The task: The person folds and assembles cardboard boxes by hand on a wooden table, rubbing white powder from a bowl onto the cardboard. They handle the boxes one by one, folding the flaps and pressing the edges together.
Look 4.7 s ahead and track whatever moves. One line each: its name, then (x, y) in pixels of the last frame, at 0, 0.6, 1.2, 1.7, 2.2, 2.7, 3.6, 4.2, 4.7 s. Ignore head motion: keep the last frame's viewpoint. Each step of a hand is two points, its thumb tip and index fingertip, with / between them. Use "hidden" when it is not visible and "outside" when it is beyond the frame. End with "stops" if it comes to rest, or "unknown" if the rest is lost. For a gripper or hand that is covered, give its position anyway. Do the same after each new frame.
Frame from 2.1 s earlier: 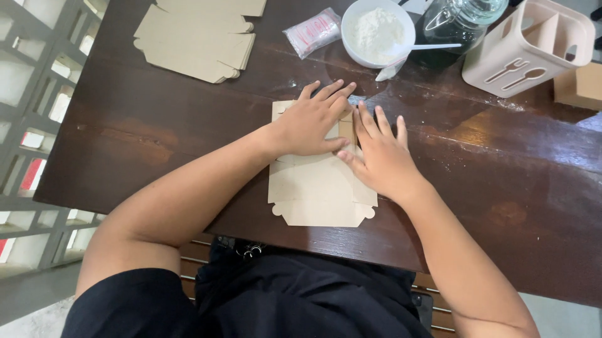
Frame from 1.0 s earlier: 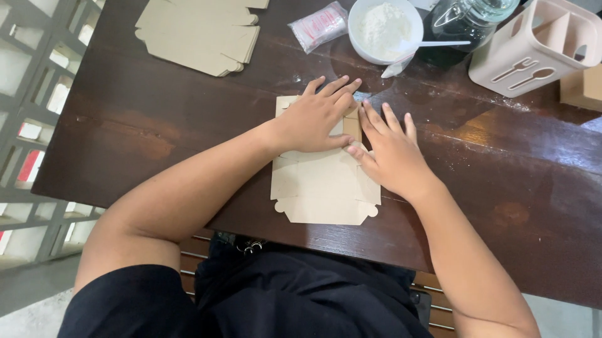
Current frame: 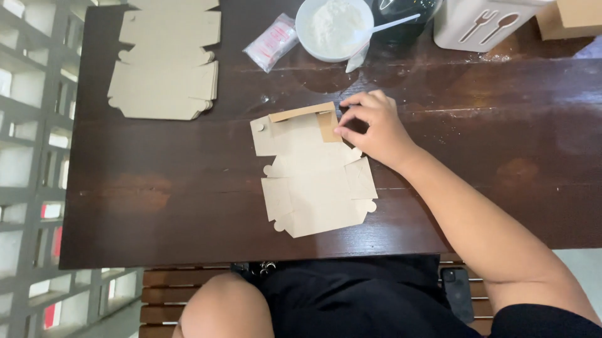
partly folded cardboard box blank: (312, 169) (314, 166) (316, 160) (311, 157) (314, 157) (313, 158) (306, 166) (302, 168) (300, 168)
left hand: (316, 185)/(314, 175) (275, 153)/(273, 147) (263, 165)/(260, 159) (268, 164)/(264, 157) (263, 162)/(259, 155) (312, 137)/(304, 126) (323, 118)/(321, 115) (320, 117)/(318, 114) (316, 118)/(314, 106)
right hand: (339, 132)/(342, 126) (342, 133)/(343, 123) (342, 131)/(342, 116) (337, 128)/(337, 114) (339, 129)/(338, 109) (340, 129)/(339, 122) (342, 129)/(343, 127) (337, 126)/(334, 125) (324, 167)/(323, 143)

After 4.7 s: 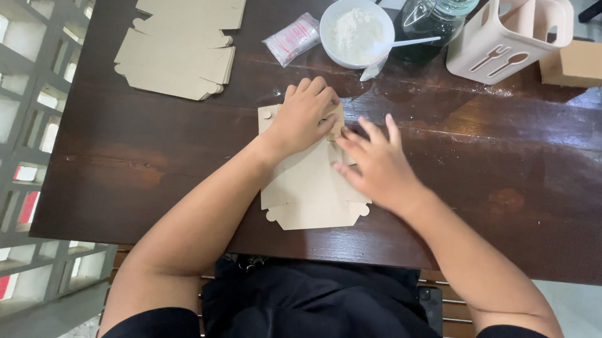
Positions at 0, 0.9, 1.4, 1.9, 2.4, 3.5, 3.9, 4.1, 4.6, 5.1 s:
left hand: (333, 118)/(332, 106) (326, 116)/(330, 98) (325, 115)/(330, 86) (325, 116)/(331, 90) (329, 117)/(334, 91) (325, 119)/(333, 100) stops
right hand: (334, 165)/(336, 142) (312, 173)/(335, 123) (312, 153)/(333, 108) (314, 179)/(335, 133) (314, 162)/(337, 116) (312, 197)/(335, 136) (316, 165)/(336, 117) (320, 156)/(337, 110) (313, 177)/(336, 127) (310, 181)/(334, 129)

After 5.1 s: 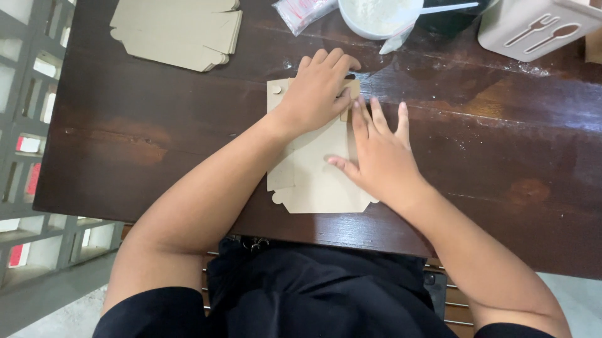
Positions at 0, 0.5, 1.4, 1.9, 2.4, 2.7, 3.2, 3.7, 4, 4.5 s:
right hand: (325, 159)/(354, 103) (323, 135)/(351, 83) (325, 140)/(352, 88) (321, 163)/(354, 112) (331, 130)/(352, 81) (325, 151)/(352, 104) (334, 146)/(357, 100) (334, 149)/(354, 107) (335, 149)/(356, 108) (335, 141)/(357, 100)

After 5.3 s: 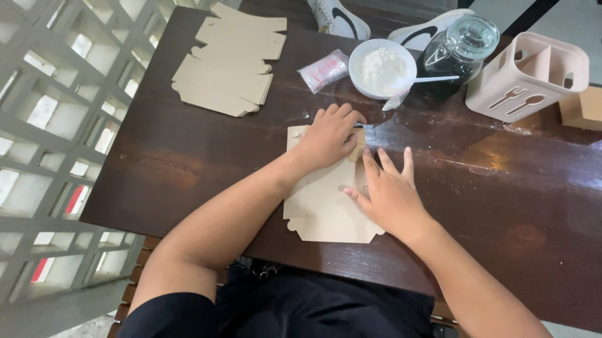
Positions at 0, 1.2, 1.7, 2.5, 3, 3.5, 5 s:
partly folded cardboard box blank: (330, 184) (330, 184) (330, 184) (330, 183) (329, 183) (328, 183) (346, 189)
left hand: (353, 138)/(358, 123) (353, 137)/(358, 123) (353, 137)/(357, 123) (353, 137)/(357, 124) (352, 136)/(357, 124) (352, 137)/(356, 125) (315, 139)/(326, 114)
right hand: (345, 188)/(364, 157) (343, 181)/(364, 154) (342, 185)/(363, 161) (339, 180)/(363, 149) (334, 191)/(360, 158) (337, 183)/(363, 149) (374, 160)/(379, 143)

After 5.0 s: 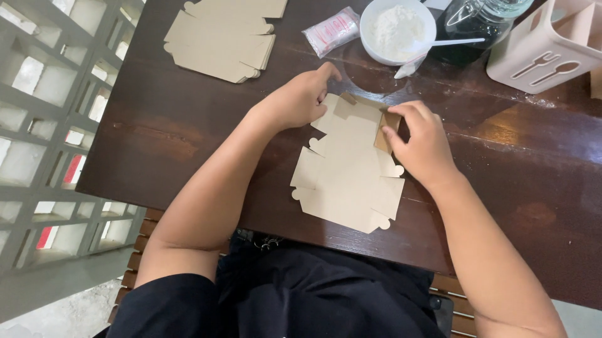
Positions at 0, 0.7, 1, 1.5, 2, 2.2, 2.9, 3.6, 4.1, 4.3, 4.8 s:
partly folded cardboard box blank: (351, 161) (346, 169) (346, 173) (393, 176) (403, 168) (392, 160) (313, 126) (334, 116) (331, 127) stops
left hand: (319, 106)/(333, 79) (344, 115)/(348, 108) (351, 123)/(346, 115) (347, 127)/(365, 131) (338, 153)/(378, 143) (337, 160)/(365, 145) (333, 177)/(334, 143) (343, 180)/(353, 142) (342, 184)/(348, 148) (342, 184)/(345, 150) (340, 189)/(345, 150)
right hand: (383, 131)/(389, 112) (392, 130)/(388, 126) (388, 143)/(388, 132) (401, 128)/(404, 114) (407, 130)/(410, 109) (418, 118)/(421, 103) (350, 159)/(347, 148) (354, 181)/(352, 174) (351, 184)/(349, 180) (354, 175)/(349, 169) (355, 185)/(348, 174)

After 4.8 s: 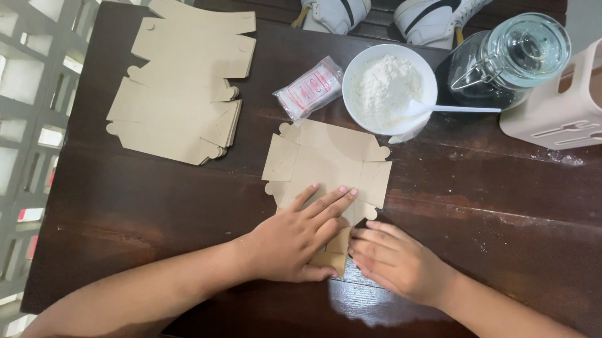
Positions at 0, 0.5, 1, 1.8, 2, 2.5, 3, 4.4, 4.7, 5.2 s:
right hand: (355, 268)/(347, 255) (353, 269)/(350, 260) (354, 272)/(349, 263) (359, 264)/(355, 258) (359, 261)/(352, 256) (358, 255)/(353, 251) (359, 254)/(356, 253) (355, 261)/(355, 261) (364, 236)/(359, 234) (358, 260)/(356, 260)

